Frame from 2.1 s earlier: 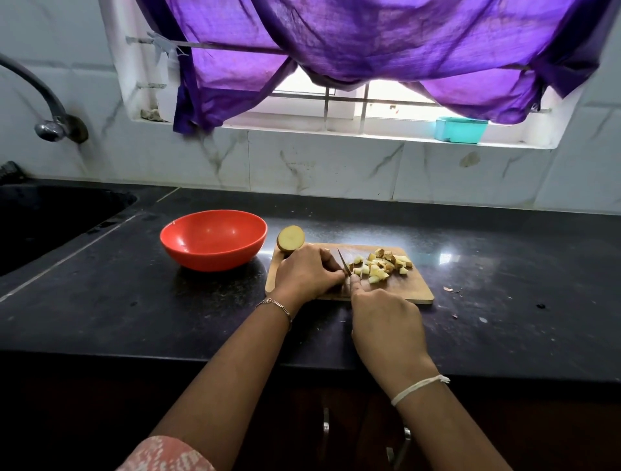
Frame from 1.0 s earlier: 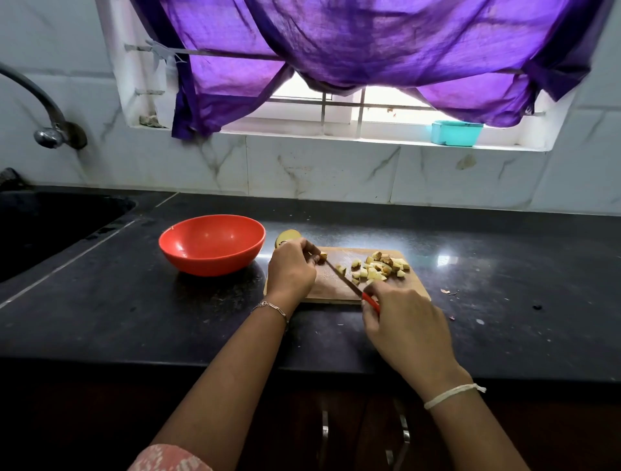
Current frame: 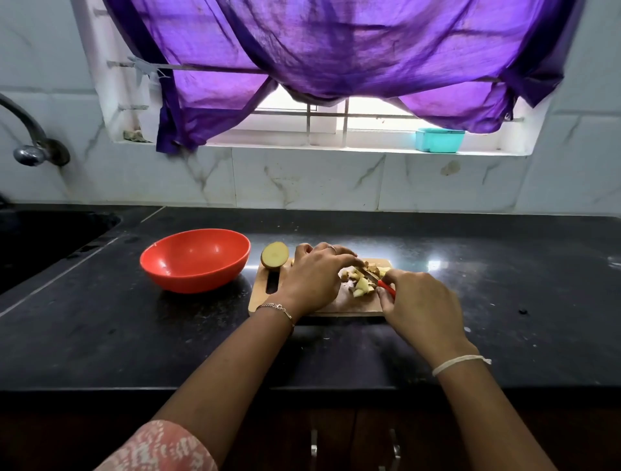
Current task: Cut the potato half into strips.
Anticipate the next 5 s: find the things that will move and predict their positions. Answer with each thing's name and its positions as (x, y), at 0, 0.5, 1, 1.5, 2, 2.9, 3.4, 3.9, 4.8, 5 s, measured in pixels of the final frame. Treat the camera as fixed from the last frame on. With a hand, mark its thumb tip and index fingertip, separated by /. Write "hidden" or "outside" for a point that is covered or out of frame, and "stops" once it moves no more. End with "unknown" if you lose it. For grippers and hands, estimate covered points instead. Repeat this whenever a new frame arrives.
red-handled knife: (374, 279) (379, 273) (346, 280) (347, 278) (348, 290) (339, 292) (339, 292) (335, 289) (328, 284) (328, 283)
potato strip: hidden hidden (300, 265) (311, 270) (319, 284) (322, 282) stops
left hand: (336, 270)/(364, 256) (326, 251)/(356, 240) (290, 262)/(302, 248) (309, 264)/(315, 258) (297, 274)/(308, 266) (333, 285)/(318, 278) (331, 286)/(320, 276) (331, 286)/(320, 277) (332, 284)/(324, 275) (330, 281)/(320, 269)
right hand: (377, 279)/(381, 276) (388, 273)/(389, 266) (354, 294)/(349, 262) (355, 293)/(355, 269) (354, 307)/(344, 274) (354, 312)/(343, 273) (355, 311)/(344, 271) (350, 312)/(338, 269) (346, 295)/(332, 276) (341, 302)/(329, 269)

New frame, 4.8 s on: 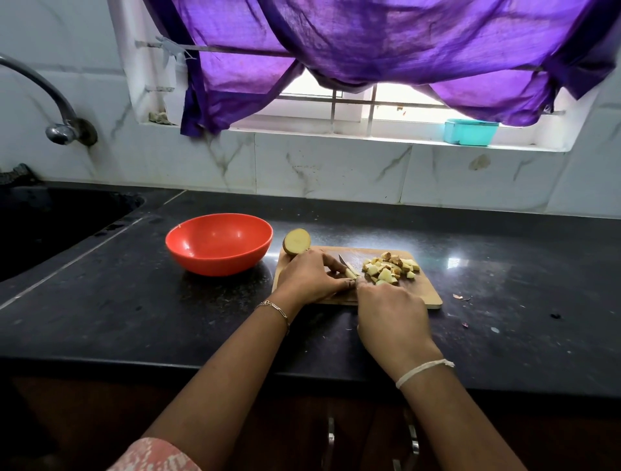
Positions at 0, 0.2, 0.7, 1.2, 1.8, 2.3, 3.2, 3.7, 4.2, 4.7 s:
red-handled knife: (352, 275) (353, 274) (343, 286) (389, 275) (379, 280) (372, 280) (369, 274) (362, 281) (365, 278) (363, 273)
left hand: (355, 276)/(347, 266) (353, 272)/(342, 260) (326, 259)/(326, 248) (350, 268)/(352, 264) (354, 265)/(348, 261) (355, 268)/(353, 266) (360, 266)/(347, 265) (358, 266)/(346, 267) stops
right hand: (371, 287)/(356, 267) (366, 294)/(353, 259) (355, 296)/(344, 263) (396, 297)/(394, 262) (392, 303)/(381, 267) (388, 305)/(378, 264) (384, 299)/(376, 253) (388, 307)/(368, 264) (385, 308)/(371, 260) (382, 295)/(367, 251)

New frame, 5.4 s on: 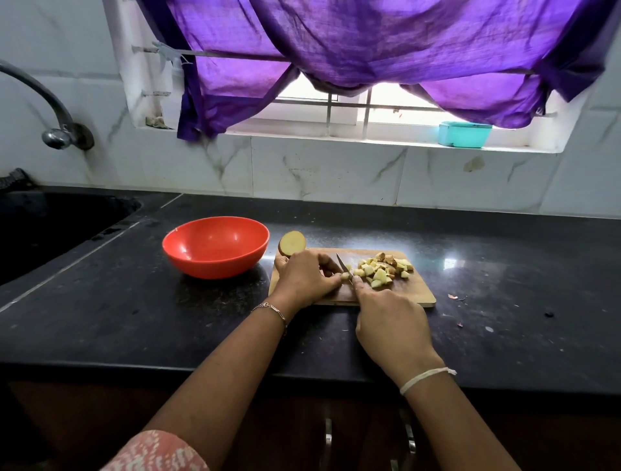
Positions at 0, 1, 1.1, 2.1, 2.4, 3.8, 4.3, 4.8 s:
red-handled knife: (349, 276) (351, 279) (349, 279) (362, 282) (360, 283) (356, 282) (348, 281) (348, 283)
potato strip: hidden hidden hidden (318, 263) (318, 263) (345, 277) stops
left hand: (347, 266)/(341, 268) (348, 270)/(342, 269) (348, 270)/(341, 271) (295, 259)/(294, 251) (293, 262)/(295, 254) (342, 269)/(334, 268) stops
right hand: (367, 294)/(352, 253) (367, 306)/(356, 263) (367, 302)/(353, 262) (377, 293)/(363, 263) (374, 295)/(361, 265) (369, 307)/(362, 265) (370, 301)/(354, 261) (361, 309)/(353, 263)

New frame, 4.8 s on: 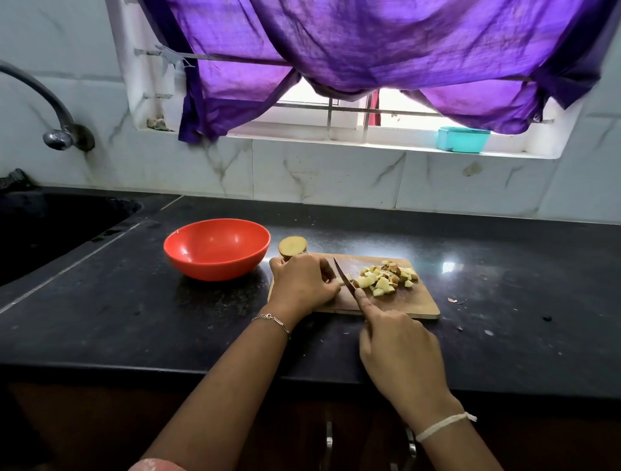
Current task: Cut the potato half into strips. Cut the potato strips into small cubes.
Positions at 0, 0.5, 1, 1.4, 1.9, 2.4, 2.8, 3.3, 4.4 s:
red-handled knife: (349, 286) (343, 281) (344, 284) (340, 279) (336, 288) (367, 281) (377, 264) (373, 266) (359, 279)
potato half: (292, 247) (292, 247) (292, 247) (292, 247) (292, 247) (292, 247) (299, 247) (306, 247) (337, 270)
left hand: (340, 270)/(332, 271) (339, 279)/(338, 282) (336, 273)/(334, 276) (335, 276)/(335, 277) (315, 262)/(318, 261) (320, 269)/(321, 264) (306, 254)/(316, 234) (307, 249)/(308, 235) (345, 284)/(337, 257)
right hand: (363, 312)/(354, 267) (362, 296)/(346, 265) (359, 308)/(349, 265) (354, 301)/(343, 262) (355, 305)/(342, 265) (383, 291)/(371, 262) (380, 280)/(380, 243) (377, 280)/(378, 248) (367, 301)/(368, 258)

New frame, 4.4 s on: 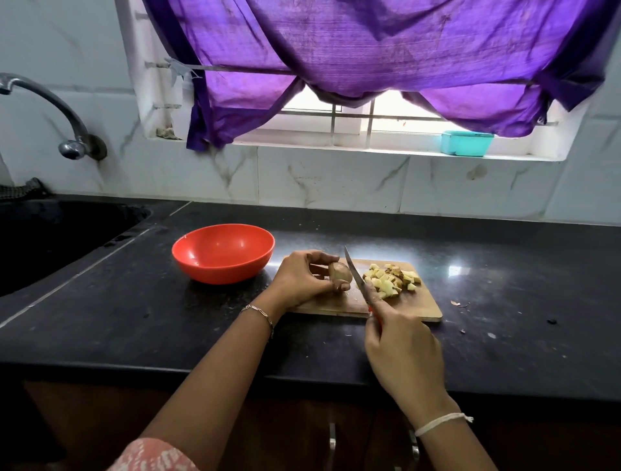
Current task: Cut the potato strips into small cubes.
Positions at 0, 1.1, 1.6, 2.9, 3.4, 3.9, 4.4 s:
red-handled knife: (360, 282) (345, 274) (346, 285) (347, 275) (343, 272) (341, 274) (342, 282)
right hand: (368, 303)/(369, 261) (360, 298)/(351, 258) (359, 299)/(350, 274) (362, 311)/(360, 262) (363, 311)/(353, 262) (360, 307)/(351, 265) (356, 307)/(348, 269)

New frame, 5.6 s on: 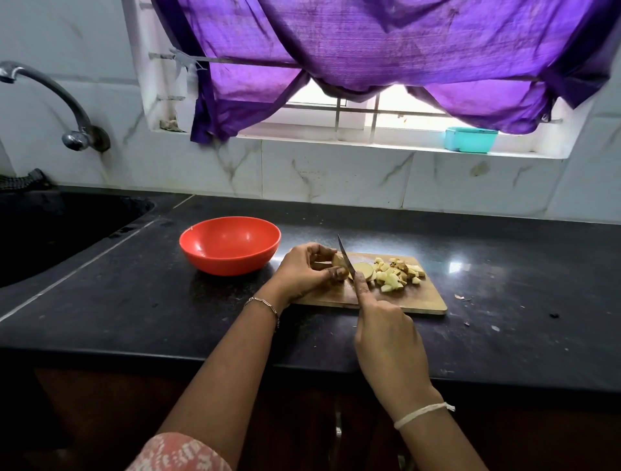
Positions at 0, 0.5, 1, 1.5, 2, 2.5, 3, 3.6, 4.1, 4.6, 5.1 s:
red-handled knife: (351, 269) (346, 265) (346, 266) (344, 269) (343, 269) (343, 272) (345, 282) (371, 272) (387, 265) (385, 266) (381, 264)
round potato slice: hidden hidden hidden hidden hidden hidden hidden hidden (363, 271) (325, 255) (324, 261)
round potato slice: (363, 270) (363, 270) (363, 270) (363, 270) (363, 270) (363, 270) (363, 270) (363, 270) (364, 267) (325, 249) (320, 243)
round potato slice: hidden hidden hidden hidden hidden hidden (350, 262) (350, 262) (352, 263) (321, 248) (318, 240)
left hand: (343, 273)/(335, 255) (342, 272)/(335, 255) (341, 273)/(336, 256) (343, 270)/(336, 250) (342, 266)/(338, 251) (342, 265)/(338, 250) (341, 271)/(333, 250) (317, 259)/(326, 238) (365, 280)/(366, 257) (329, 258)/(326, 238) (323, 249)/(318, 230)
right hand: (370, 303)/(366, 254) (364, 300)/(356, 252) (363, 300)/(353, 251) (354, 297)/(349, 255) (358, 295)/(349, 254) (359, 294)/(348, 256) (355, 307)/(347, 266) (381, 291)/(370, 259) (395, 286)/(388, 257) (392, 286)/(387, 258) (384, 286)/(390, 257)

